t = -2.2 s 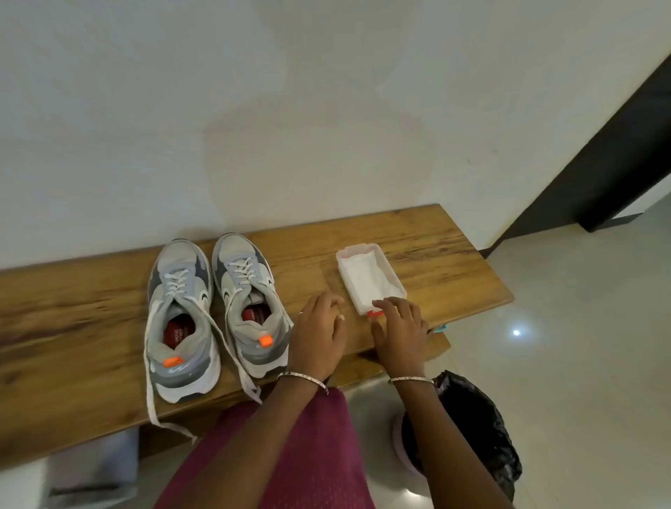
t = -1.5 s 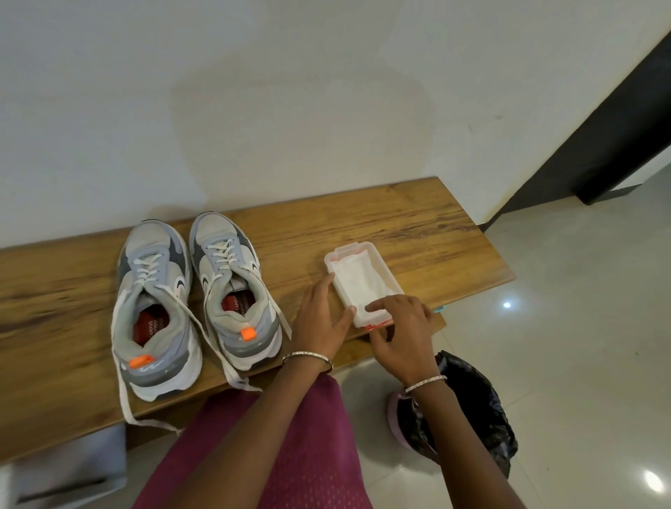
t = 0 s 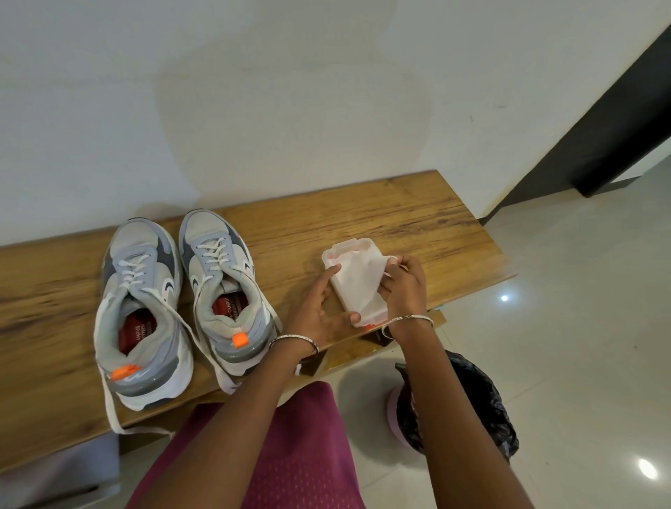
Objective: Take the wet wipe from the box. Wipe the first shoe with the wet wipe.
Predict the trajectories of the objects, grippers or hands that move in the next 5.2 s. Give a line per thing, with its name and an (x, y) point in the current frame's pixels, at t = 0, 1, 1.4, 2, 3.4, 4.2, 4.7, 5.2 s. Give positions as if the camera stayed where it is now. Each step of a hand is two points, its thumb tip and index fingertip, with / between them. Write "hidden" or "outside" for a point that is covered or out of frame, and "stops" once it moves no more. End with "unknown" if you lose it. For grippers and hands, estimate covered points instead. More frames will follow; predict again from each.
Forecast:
white wet wipe: (363, 277) (431, 310) (358, 399) (321, 368) hidden hidden hidden hidden
grey sneaker with orange heel tab: (224, 291) (224, 291) (224, 291) (224, 289) outside outside outside outside
left hand: (363, 317)/(338, 267) (306, 296)/(309, 284) (218, 286)/(232, 292) (202, 244)/(236, 261) outside unknown
right hand: (390, 264)/(390, 264) (421, 273)/(411, 267) (386, 307)/(370, 300) (365, 297)/(360, 295) unknown

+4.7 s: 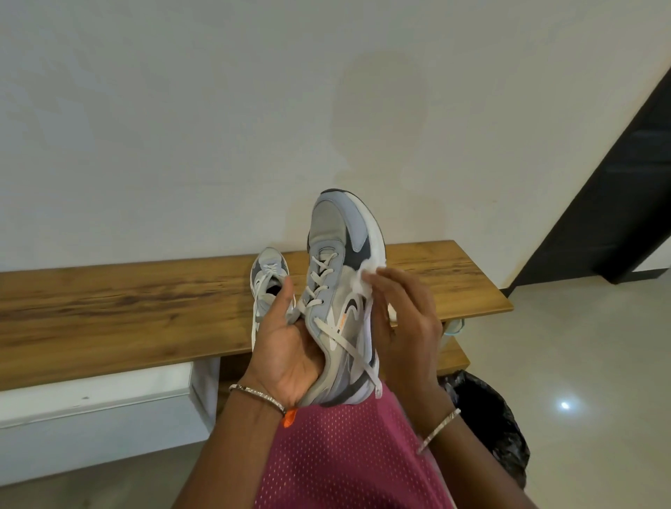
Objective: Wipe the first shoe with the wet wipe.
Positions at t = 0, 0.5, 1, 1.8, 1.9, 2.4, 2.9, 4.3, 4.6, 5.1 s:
white wet wipe: (365, 278) (361, 312) (371, 286) (355, 300) (371, 269) (340, 303) (338, 315) (369, 269) (370, 256) (374, 246)
grey sneaker with orange heel tab: (342, 297) (339, 294) (342, 293) (351, 290) (361, 296) (355, 288) (353, 290) (357, 296) (356, 289) (349, 276)
left hand: (299, 278)/(349, 282) (293, 278)/(344, 282) (293, 277)/(340, 281) (307, 274)/(361, 281) (317, 277)/(365, 283) (306, 277)/(365, 286) (304, 277)/(365, 289) (310, 277)/(362, 283) (311, 269)/(362, 274) (297, 258)/(349, 260)
right hand: (377, 290)/(376, 272) (371, 327)/(369, 304) (378, 307)/(375, 289) (369, 309)/(367, 294) (383, 284)/(382, 270) (364, 310)/(361, 295) (354, 328)/(352, 312) (388, 279)/(386, 267) (389, 261)/(389, 250) (388, 256)/(385, 237)

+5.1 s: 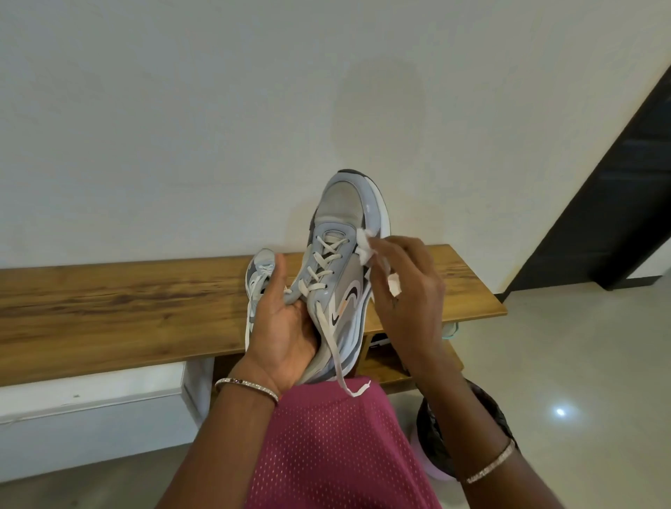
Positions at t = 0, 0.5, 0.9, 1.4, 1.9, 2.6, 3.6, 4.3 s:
white wet wipe: (365, 247) (376, 224) (380, 227) (345, 267) (336, 267) (370, 225) (401, 234) (406, 218)
grey sneaker with orange heel tab: (340, 276) (338, 281) (338, 282) (333, 288) (328, 281) (339, 280) (343, 274) (348, 281)
left hand: (289, 257)/(340, 260) (278, 264)/(334, 263) (283, 267)/(335, 267) (289, 270)/(330, 271) (287, 269)/(326, 268) (288, 269)/(332, 269) (292, 266)/(334, 264) (288, 271)/(339, 278)
right hand: (379, 257)/(376, 239) (385, 242)/(385, 224) (388, 236)/(388, 216) (358, 273)/(356, 258) (356, 268)/(354, 252) (387, 233)/(388, 220) (401, 245)/(405, 232) (411, 229)/(410, 215)

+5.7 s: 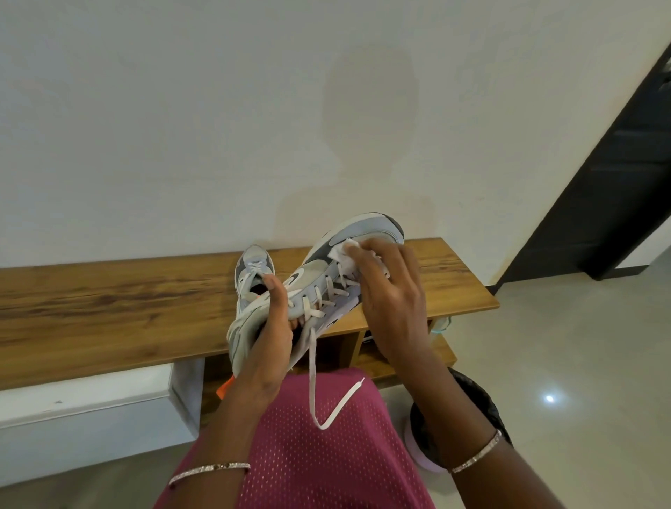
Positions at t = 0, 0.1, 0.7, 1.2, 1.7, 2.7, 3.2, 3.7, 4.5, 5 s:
white wet wipe: (344, 255) (376, 239) (414, 235) (411, 223) (399, 234) (404, 256) (374, 262) (337, 261) (376, 282) (328, 304)
grey sneaker with orange heel tab: (315, 291) (312, 290) (315, 286) (312, 281) (301, 289) (303, 299) (304, 304) (307, 305) (313, 312) (313, 311)
left hand: (272, 281)/(325, 292) (276, 285)/(325, 294) (290, 283)/(310, 283) (290, 284)/(324, 299) (301, 304)/(302, 273) (333, 321)/(318, 284) (341, 326)/(338, 295) (351, 321)/(343, 299) (351, 332)/(345, 305) (338, 321)/(342, 296)
right hand: (371, 257)/(366, 240) (395, 244)/(391, 230) (414, 249)/(416, 230) (416, 237)/(412, 212) (424, 240)/(400, 226) (419, 261)/(403, 242) (392, 266)/(381, 247) (348, 276)/(340, 260) (394, 287)/(382, 270) (351, 305)/(347, 292)

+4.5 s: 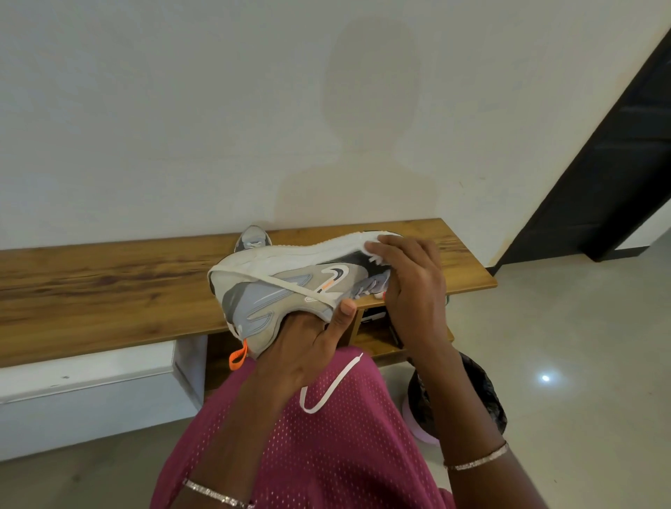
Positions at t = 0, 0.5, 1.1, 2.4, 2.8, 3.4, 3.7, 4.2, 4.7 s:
white wet wipe: (372, 255) (325, 276) (344, 268) (326, 293) (331, 269) (317, 278) (359, 260) (302, 276) (408, 253)
grey sneaker with orange heel tab: (309, 283) (309, 283) (309, 283) (304, 281) (306, 281) (304, 296) (307, 297) (305, 298) (307, 290)
left hand: (346, 301)/(342, 278) (334, 290)/(339, 269) (325, 287)/(339, 270) (307, 279)/(337, 264) (321, 289)/(344, 280) (373, 332)/(351, 285) (361, 347)/(343, 294) (350, 351)/(340, 323) (341, 338)/(327, 309)
right hand: (390, 260)/(379, 244) (347, 277)/(343, 265) (359, 271)/(354, 259) (342, 299)/(335, 283) (351, 272)/(343, 264) (333, 267)/(309, 269) (378, 258)/(361, 246) (331, 276)/(304, 271) (414, 265)/(409, 249)

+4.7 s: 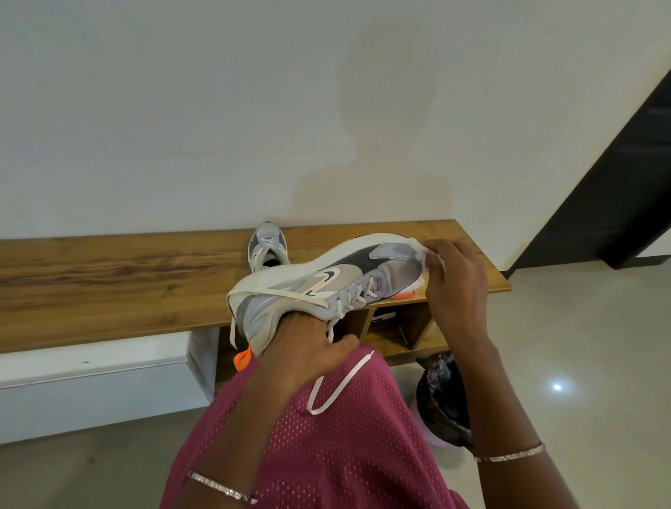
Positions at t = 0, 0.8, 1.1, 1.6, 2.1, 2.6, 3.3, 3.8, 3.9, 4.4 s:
white wet wipe: (425, 252) (362, 216) (325, 281) (328, 254) (320, 268) (330, 275) (338, 281) (347, 251) (347, 271) hidden
grey sneaker with orange heel tab: (323, 285) (336, 256) (328, 236) (309, 234) (297, 237) (294, 248) (308, 261) (320, 269) (316, 267) (338, 283)
left hand: (355, 335)/(341, 306) (361, 285)/(360, 281) (299, 226)/(360, 242) (288, 214)/(339, 221) (263, 215)/(311, 216) (260, 222)/(308, 222) (274, 238)/(321, 238) (285, 244)/(329, 246) (284, 243)/(331, 249) (333, 289)/(348, 279)
right hand: (430, 264)/(426, 248) (378, 228)/(373, 214) (343, 293)/(336, 276) (342, 267)/(337, 252) (334, 275)/(332, 262) (334, 272)/(336, 262) (354, 278)/(349, 270) (355, 261)/(355, 252) (359, 283)/(361, 274) (365, 235)/(364, 226)

